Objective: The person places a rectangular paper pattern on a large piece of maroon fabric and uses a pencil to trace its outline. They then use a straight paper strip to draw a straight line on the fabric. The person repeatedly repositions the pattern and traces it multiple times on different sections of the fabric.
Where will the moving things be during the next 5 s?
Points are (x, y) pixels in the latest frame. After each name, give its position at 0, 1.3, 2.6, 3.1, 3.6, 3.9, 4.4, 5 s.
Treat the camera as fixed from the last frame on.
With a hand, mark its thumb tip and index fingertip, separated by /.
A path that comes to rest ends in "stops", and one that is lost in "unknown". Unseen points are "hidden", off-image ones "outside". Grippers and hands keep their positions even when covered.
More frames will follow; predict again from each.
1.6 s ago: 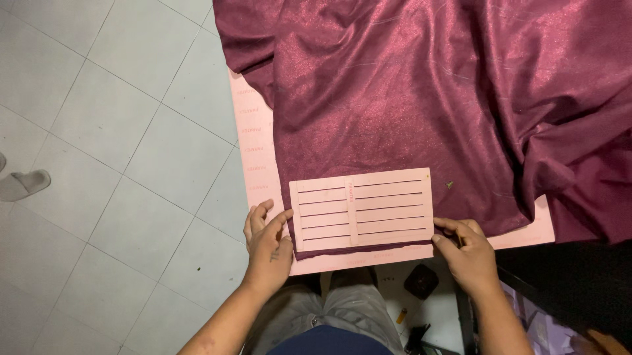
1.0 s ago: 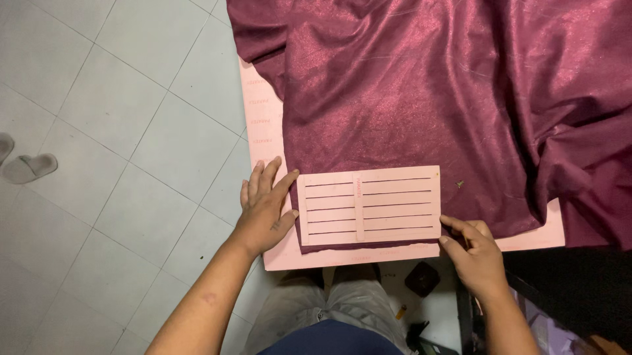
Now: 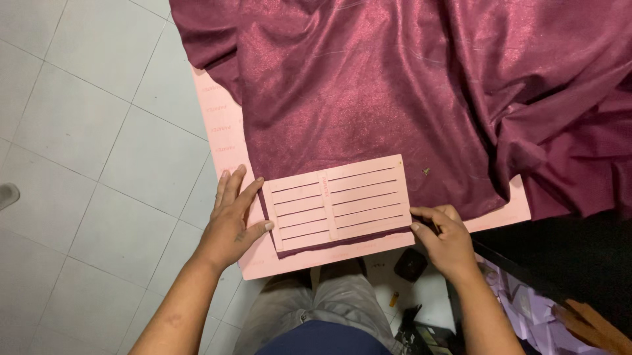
pink slotted paper pattern: (338, 203) (339, 205) (338, 205) (338, 205) (338, 205) (338, 207) (342, 216) (328, 174)
large shiny maroon fabric: (385, 84) (385, 84) (385, 84) (385, 84) (385, 84) (355, 18) outside outside
thin pencil: (429, 224) (428, 228) (421, 235) (421, 227) (397, 218) hidden hidden hidden
left hand: (271, 227)/(261, 181) (275, 227)/(262, 183) (347, 233)/(349, 205) (348, 232)/(350, 203) (320, 216)/(338, 200) (336, 117)/(355, 92) (370, 58)/(391, 26) outside
right hand: (415, 227)/(414, 211) (415, 229)/(414, 214) (412, 238)/(411, 221) (405, 226)/(412, 220) (387, 213)/(399, 201) (376, 205)/(398, 202) (377, 214)/(409, 223) (340, 180)/(376, 204)

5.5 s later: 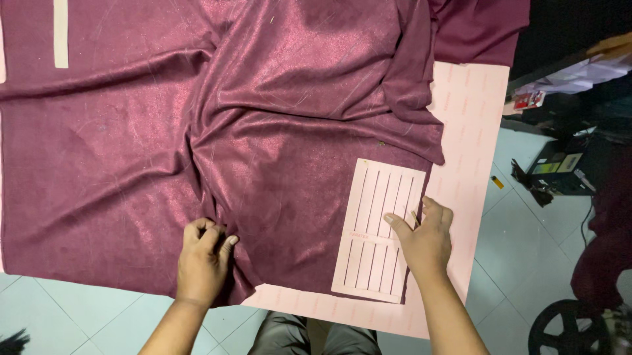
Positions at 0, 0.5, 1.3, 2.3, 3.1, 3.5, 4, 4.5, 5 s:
large shiny maroon fabric: (207, 118) (199, 116) (199, 116) (197, 126) stops
thin pencil: hidden hidden hidden hidden hidden hidden hidden (436, 206) (412, 215)
left hand: (236, 239)/(222, 228) (261, 252)/(261, 228) (332, 248)/(334, 217) (307, 233)/(322, 211) (297, 284)/(297, 259) (328, 295)/(330, 275) (332, 294)/(327, 275) (352, 267)/(363, 244) (389, 248)/(391, 217)
right hand: (386, 218)/(426, 200) (385, 217)/(423, 193) (411, 222)/(415, 191) (411, 220)/(416, 190) (412, 221)/(414, 190) (416, 220)/(419, 192) (417, 219)/(423, 185) (415, 222)/(422, 181) (411, 224)/(417, 182)

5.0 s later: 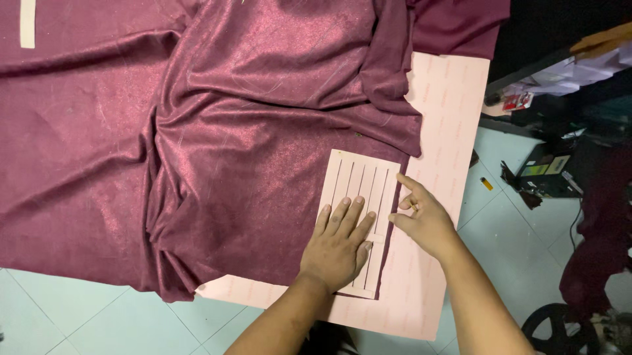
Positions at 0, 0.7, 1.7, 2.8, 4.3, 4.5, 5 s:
thin pencil: (392, 211) (349, 225) (314, 267) (318, 258) (339, 174) (341, 159) (343, 149)
left hand: (368, 244)/(371, 213) (375, 251)/(369, 209) (384, 249)/(374, 208) (381, 249)/(370, 209) (383, 252)/(372, 211) (384, 254)/(374, 213) (380, 246)/(373, 210)
right hand: (392, 221)/(399, 178) (350, 228)/(342, 226) (318, 265)/(313, 265) (317, 256)/(318, 253) (338, 174)/(340, 172) (343, 156)/(345, 155) (347, 147)/(347, 143)

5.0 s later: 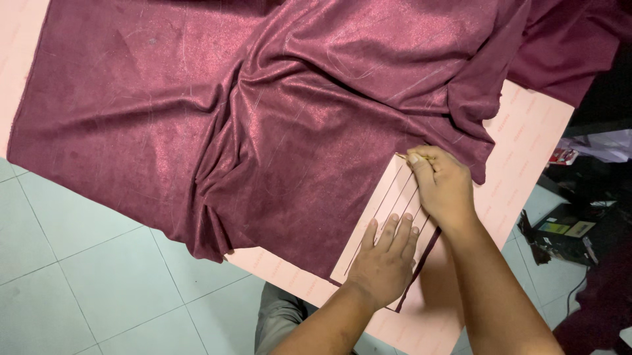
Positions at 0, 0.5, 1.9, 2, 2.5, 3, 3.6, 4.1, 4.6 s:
thin pencil: (408, 158) (423, 163) (462, 189) (471, 196) (436, 246) (410, 295) (411, 291) (402, 312) (452, 207)
left hand: (412, 263)/(414, 226) (393, 234)/(411, 181) (393, 223)/(432, 196) (402, 256)/(429, 201) (407, 261)/(432, 198) (402, 258)/(416, 223) (391, 290)/(411, 224) (385, 296)/(408, 224) (383, 292)/(419, 226)
right hand: (414, 156)/(413, 152) (427, 166)/(426, 161) (468, 190)/(465, 187) (476, 196)/(474, 193) (442, 247)/(439, 241) (415, 303)/(413, 297) (414, 308)/(412, 299) (406, 330)/(404, 320) (462, 211)/(459, 206)

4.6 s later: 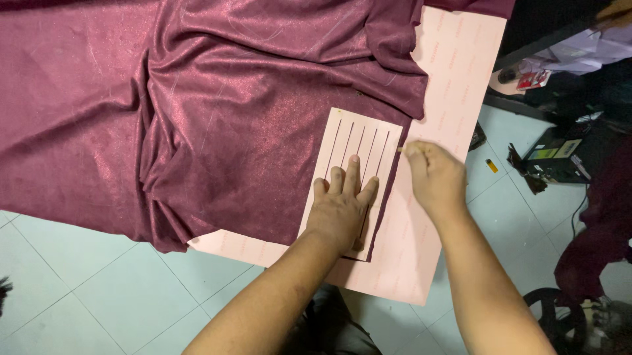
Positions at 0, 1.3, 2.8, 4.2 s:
thin pencil: (405, 150) (400, 139) (384, 199) (364, 236)
left hand: (354, 247)/(376, 176) (343, 220)/(370, 178) (348, 218)/(360, 184) (334, 220)/(357, 180)
right hand: (413, 151)/(412, 148) (400, 144)/(399, 138) (391, 203)/(386, 198) (366, 249)/(364, 239)

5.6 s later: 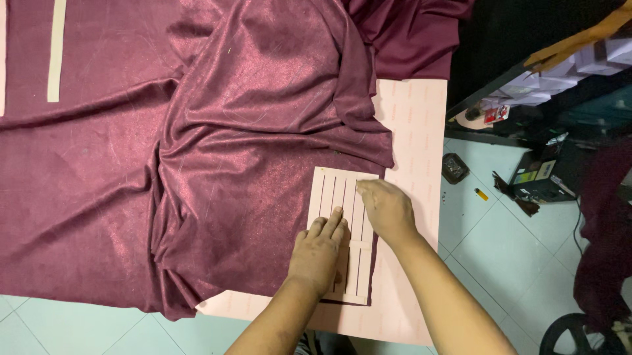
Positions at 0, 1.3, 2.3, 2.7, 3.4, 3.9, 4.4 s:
thin pencil: (359, 184) (347, 297) (352, 183) (345, 189) (349, 183) (349, 177) (351, 235)
left hand: (331, 279)/(342, 219) (332, 271)/(341, 227) (328, 248)/(343, 226) (322, 237)/(333, 212) (320, 237)/(332, 219) (326, 250)/(333, 214) (332, 254)/(336, 211)
right hand: (362, 191)/(360, 189) (348, 305)/(346, 301) (355, 177)/(354, 177) (345, 189)/(345, 184) (346, 184)/(346, 182) (348, 175)/(347, 171) (353, 241)/(353, 236)

